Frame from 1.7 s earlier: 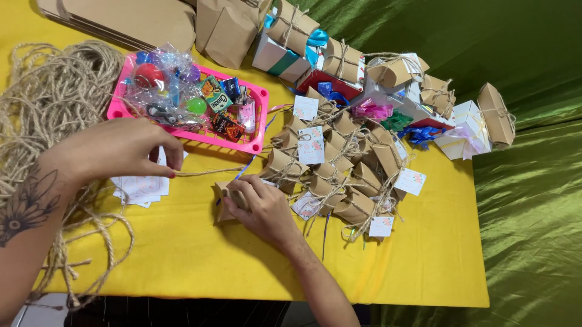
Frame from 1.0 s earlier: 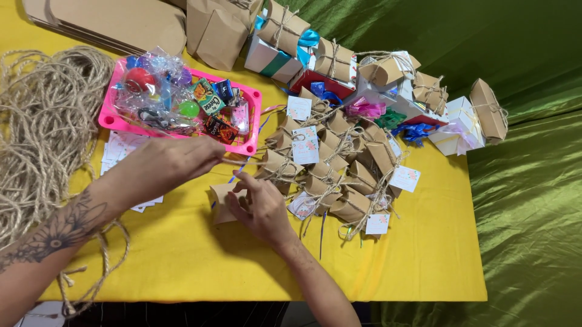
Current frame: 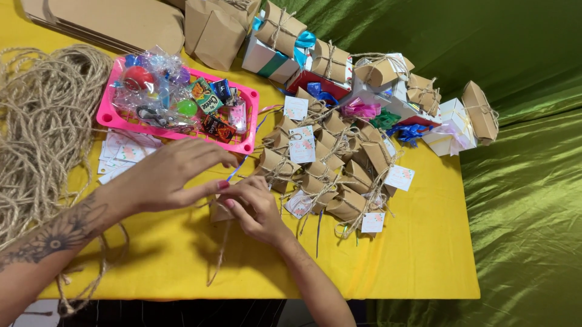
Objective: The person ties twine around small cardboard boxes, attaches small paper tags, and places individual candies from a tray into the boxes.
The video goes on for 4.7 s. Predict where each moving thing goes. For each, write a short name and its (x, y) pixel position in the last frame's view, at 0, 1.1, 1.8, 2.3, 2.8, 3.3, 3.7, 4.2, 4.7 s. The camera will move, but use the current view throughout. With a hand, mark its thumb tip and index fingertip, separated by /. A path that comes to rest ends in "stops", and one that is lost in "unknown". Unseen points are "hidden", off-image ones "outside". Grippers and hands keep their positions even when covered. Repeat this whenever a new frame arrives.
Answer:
small kraft pillow box: (226, 206) (237, 196) (237, 196) (238, 195) (235, 195) (239, 191) stops
length of jute twine: (224, 232) (238, 148) (243, 166) (197, 213) (220, 205) (253, 148) (248, 154) (260, 152) (260, 229)
left hand: (228, 185)/(235, 167) (208, 137)/(218, 136) (200, 170)/(215, 170) (194, 123)/(205, 126) (244, 194)/(248, 149) (213, 163)/(223, 169) (209, 156)/(220, 162) (211, 168)/(224, 173) (219, 146)/(233, 140)
right hand: (228, 201)/(221, 192) (266, 171)/(263, 163) (284, 167)/(280, 165) (297, 191)/(238, 195) (225, 196)/(221, 195) (339, 155)/(329, 144) (332, 154)/(328, 140) (326, 159)/(323, 142) (288, 173)/(293, 132)

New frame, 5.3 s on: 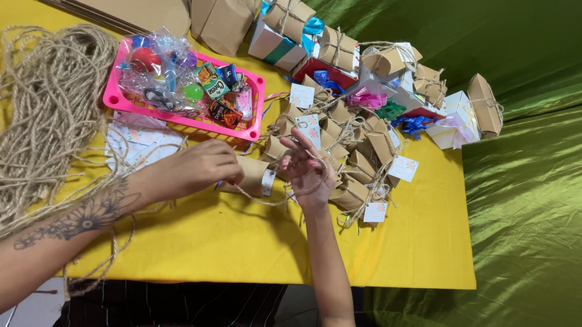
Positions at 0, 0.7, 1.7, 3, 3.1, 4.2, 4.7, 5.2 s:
small kraft pillow box: (247, 176) (242, 175) (240, 176) (234, 166) (235, 165) (231, 180) (237, 171) (236, 168)
length of jute twine: (273, 203) (227, 230) (230, 219) stops
left hand: (233, 179)/(234, 176) (235, 170)/(254, 130) (208, 150)/(211, 153) (213, 173)/(206, 169) (216, 174)/(209, 167) (207, 166)/(215, 190) (212, 182)/(218, 186) (224, 172)/(228, 167)
right hand: (316, 161)/(295, 131) (292, 215)/(284, 229) (273, 171)/(266, 166) (245, 184)/(261, 175) (244, 182)/(260, 170) (262, 184)/(241, 185) (245, 184)/(237, 180) (243, 173)/(242, 172)

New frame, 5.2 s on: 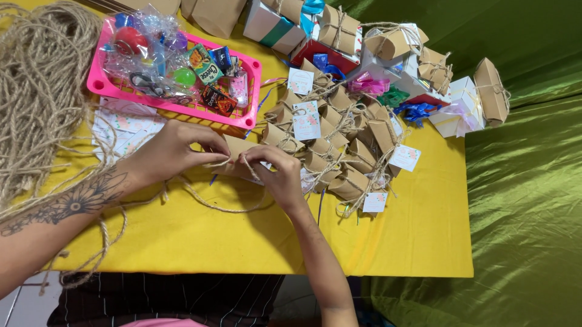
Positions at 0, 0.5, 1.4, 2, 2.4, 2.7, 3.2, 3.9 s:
small kraft pillow box: (238, 156) (238, 158) (241, 156) (241, 159) (241, 158) (237, 158) (241, 156) (253, 145)
length of jute twine: (232, 212) (241, 226) (238, 222) (238, 228) (239, 228) (241, 230) (239, 230) (235, 227)
left hand: (225, 160)/(230, 154) (229, 160)/(243, 149) (238, 162)/(231, 157) (231, 170)/(226, 167) (232, 176)/(230, 172) (234, 178)/(233, 176) (231, 171)/(230, 165) (232, 152)/(233, 138)
right hand: (244, 160)/(244, 160) (238, 164)/(233, 160) (296, 137)/(286, 139) (276, 147)/(278, 137) (249, 168)/(248, 164) (247, 161)/(253, 159) (252, 157)/(261, 160) (269, 144)/(277, 153)

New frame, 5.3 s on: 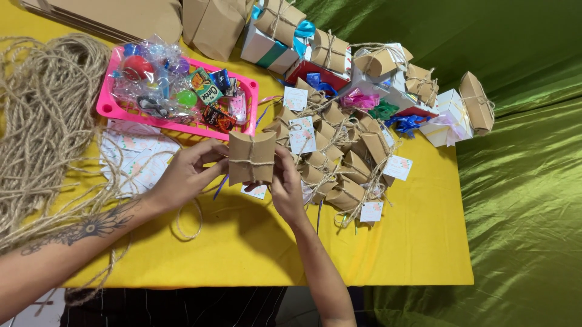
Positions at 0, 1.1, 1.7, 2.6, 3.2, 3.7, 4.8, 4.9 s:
small kraft pillow box: (251, 159) (245, 166) (244, 176) (247, 175) (243, 169) (235, 181) (238, 183) (238, 185)
length of jute twine: (195, 213) (200, 214) (228, 234) (238, 213) (234, 209) (234, 200) (238, 184) (238, 185)
left hand: (229, 162)/(234, 156) (224, 169)/(224, 166) (227, 183)/(245, 172) (232, 184)/(249, 165) (224, 172)/(228, 186) (227, 158)/(228, 177) (217, 157)/(226, 141) (209, 154)/(235, 166)
right hand: (268, 170)/(264, 143) (268, 168)/(269, 162) (256, 172)/(255, 175) (257, 182)/(254, 146) (267, 163)/(259, 158) (265, 162)/(250, 159) (248, 179)/(275, 181) (246, 180)/(274, 183)

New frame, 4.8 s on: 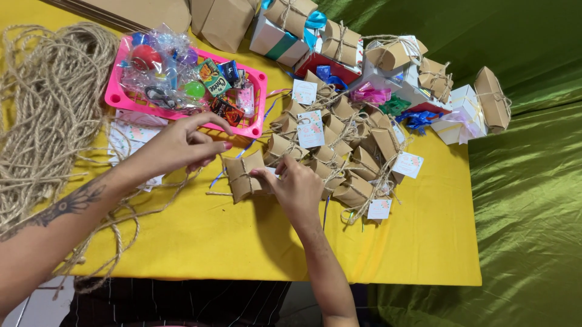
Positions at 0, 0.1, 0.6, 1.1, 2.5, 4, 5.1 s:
small kraft pillow box: (246, 176) (245, 179) (248, 187) (250, 186) (261, 186) (254, 194) (254, 194)
length of jute twine: (246, 177) (245, 179) (237, 181) (255, 184) hidden (251, 195) (253, 191)
left hand: (225, 150)/(234, 133) (217, 147)/(242, 159) (252, 197)/(263, 169) (250, 190)/(262, 174) (247, 174)/(243, 170) (254, 184)/(260, 167) (255, 180)/(258, 164)
right hand: (256, 173)/(282, 176) (253, 174)/(282, 177) (258, 183)/(286, 176) (345, 179)/(326, 168) (177, 149)/(174, 124) (270, 171)/(270, 166) (276, 166)/(278, 164)

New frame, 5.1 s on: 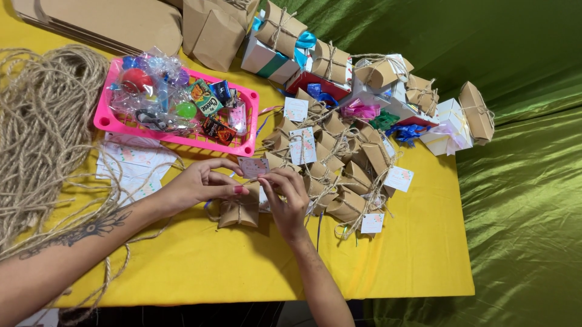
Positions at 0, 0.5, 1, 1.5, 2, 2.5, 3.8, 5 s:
left hand: (240, 192)/(244, 175) (240, 196)/(232, 183) (238, 188)/(246, 181) (235, 196)/(234, 182) (239, 193)/(243, 184) (235, 193)/(245, 186) (232, 185)/(235, 177) (232, 169)/(230, 161)

